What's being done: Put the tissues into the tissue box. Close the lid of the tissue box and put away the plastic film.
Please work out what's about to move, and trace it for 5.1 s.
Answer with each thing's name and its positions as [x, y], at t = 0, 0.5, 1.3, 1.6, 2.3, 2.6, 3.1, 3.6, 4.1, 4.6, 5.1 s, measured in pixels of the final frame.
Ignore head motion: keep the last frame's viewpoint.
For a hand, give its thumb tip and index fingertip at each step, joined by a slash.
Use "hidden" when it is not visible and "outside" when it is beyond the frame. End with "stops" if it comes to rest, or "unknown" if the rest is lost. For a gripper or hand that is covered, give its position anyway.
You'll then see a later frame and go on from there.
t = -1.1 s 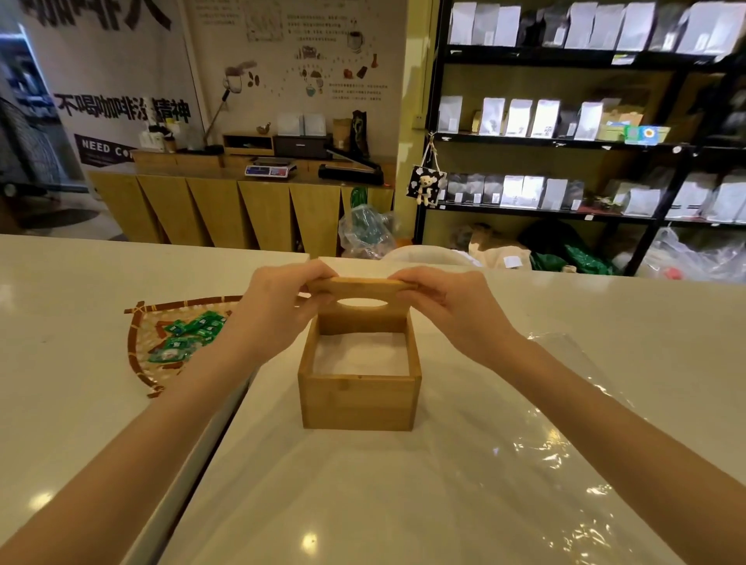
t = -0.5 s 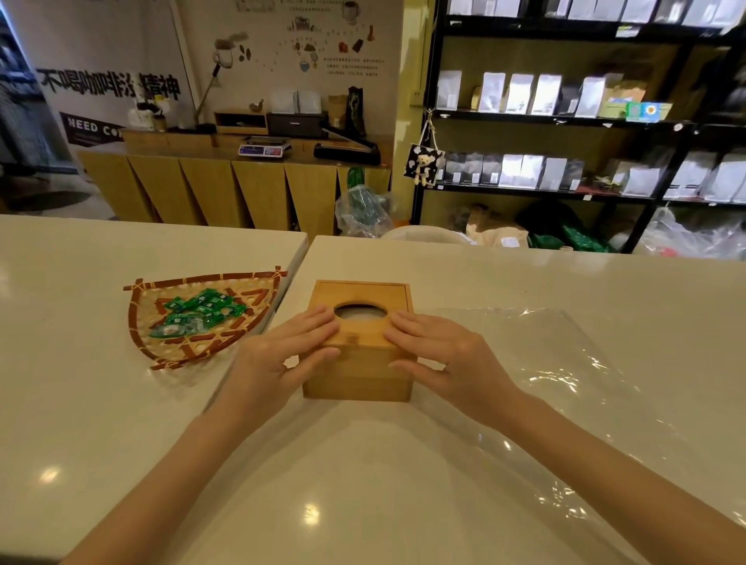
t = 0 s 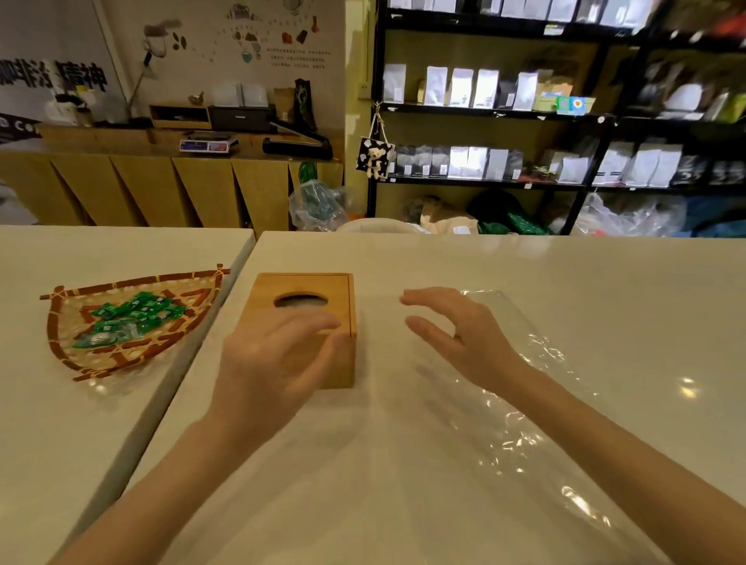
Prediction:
clear plastic film: [484, 408] [495, 422] [538, 406] [564, 402] [553, 312] [561, 227] [534, 258] [476, 281] [492, 281] [513, 279] [556, 434]
left hand: [341, 333]/[338, 317] [442, 415]/[409, 360] [429, 369]/[426, 320] [438, 303]/[425, 273] [465, 220]/[469, 211] [460, 149]/[465, 131] [472, 251]/[463, 250] [411, 251]/[409, 229] [426, 264]/[423, 227] [424, 249]/[426, 249] [422, 331]/[419, 331]
right hand: [405, 318]/[400, 299] [549, 373]/[581, 396] [603, 342]/[600, 318] [640, 302]/[628, 286] [563, 290]/[562, 242] [558, 242]/[543, 242] [563, 236]/[549, 221] [532, 270]/[520, 248] [539, 275]/[537, 239] [556, 268]/[551, 263] [546, 303]/[537, 304]

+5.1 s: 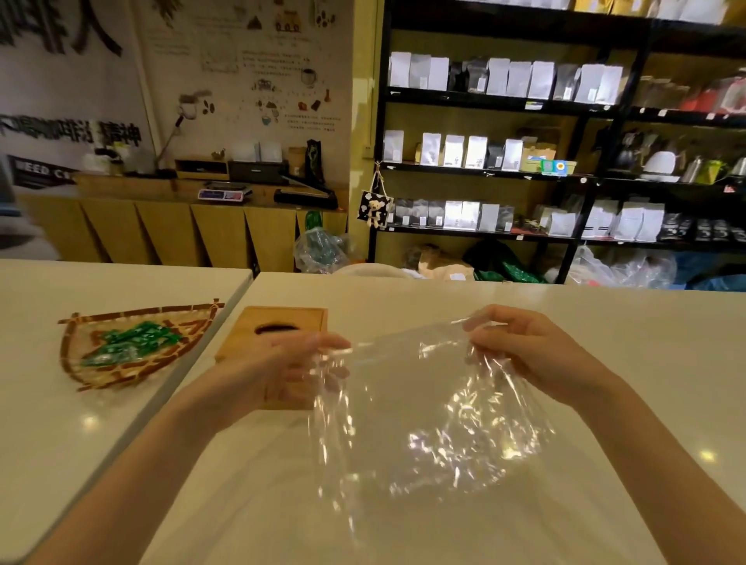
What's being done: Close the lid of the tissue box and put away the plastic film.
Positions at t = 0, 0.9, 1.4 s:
clear plastic film: [420, 414] outside outside
left hand: [348, 345]/[357, 350] outside outside
right hand: [471, 333]/[461, 333] outside outside

